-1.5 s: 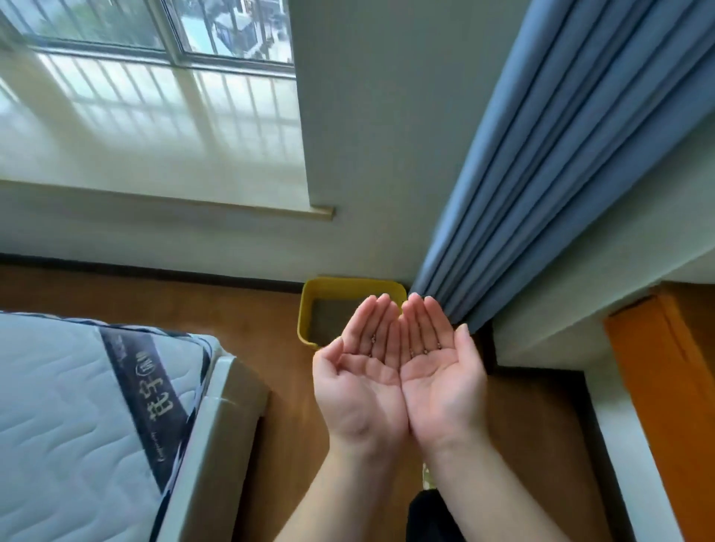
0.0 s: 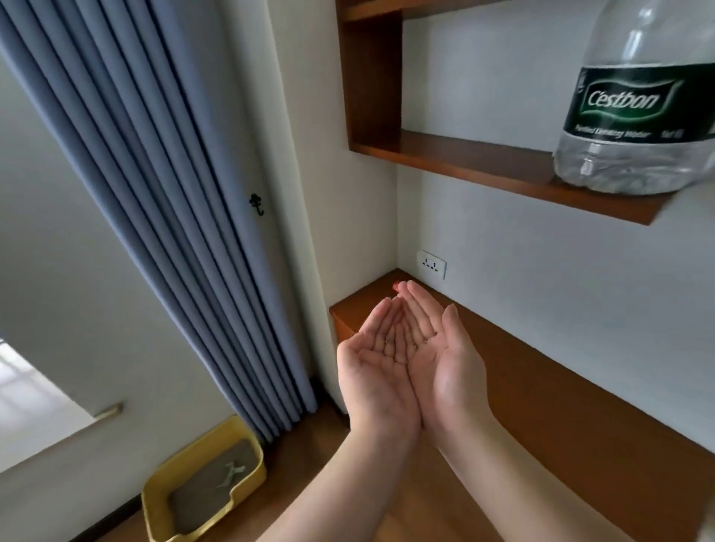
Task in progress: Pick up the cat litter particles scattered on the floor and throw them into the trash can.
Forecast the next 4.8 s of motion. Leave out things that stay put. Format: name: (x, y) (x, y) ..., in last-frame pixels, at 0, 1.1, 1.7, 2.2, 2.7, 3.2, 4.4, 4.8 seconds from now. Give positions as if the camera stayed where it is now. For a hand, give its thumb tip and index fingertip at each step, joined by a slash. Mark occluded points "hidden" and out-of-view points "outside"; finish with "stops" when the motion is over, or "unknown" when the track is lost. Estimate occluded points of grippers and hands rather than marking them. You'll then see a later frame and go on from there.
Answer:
small bunch of cat litter particles: (407, 344) hidden hidden hidden hidden hidden outside outside

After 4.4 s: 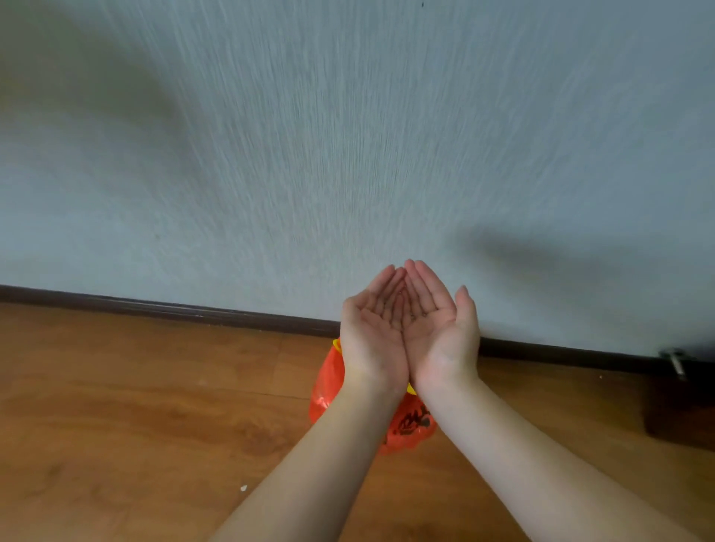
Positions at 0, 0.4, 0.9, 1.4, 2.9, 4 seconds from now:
small bunch of cat litter particles: (407, 322) (405, 347) hidden hidden hidden hidden
left hand: (370, 296)/(398, 275) (373, 326)/(393, 308) (365, 349)/(382, 335) (374, 351)/(387, 340) (384, 362)/(366, 327) (471, 315)/(419, 230)
right hand: (455, 288)/(411, 269) (441, 319)/(402, 305) (428, 338)/(395, 330) (426, 340)/(398, 333) (408, 365)/(427, 332) (513, 316)/(526, 247)

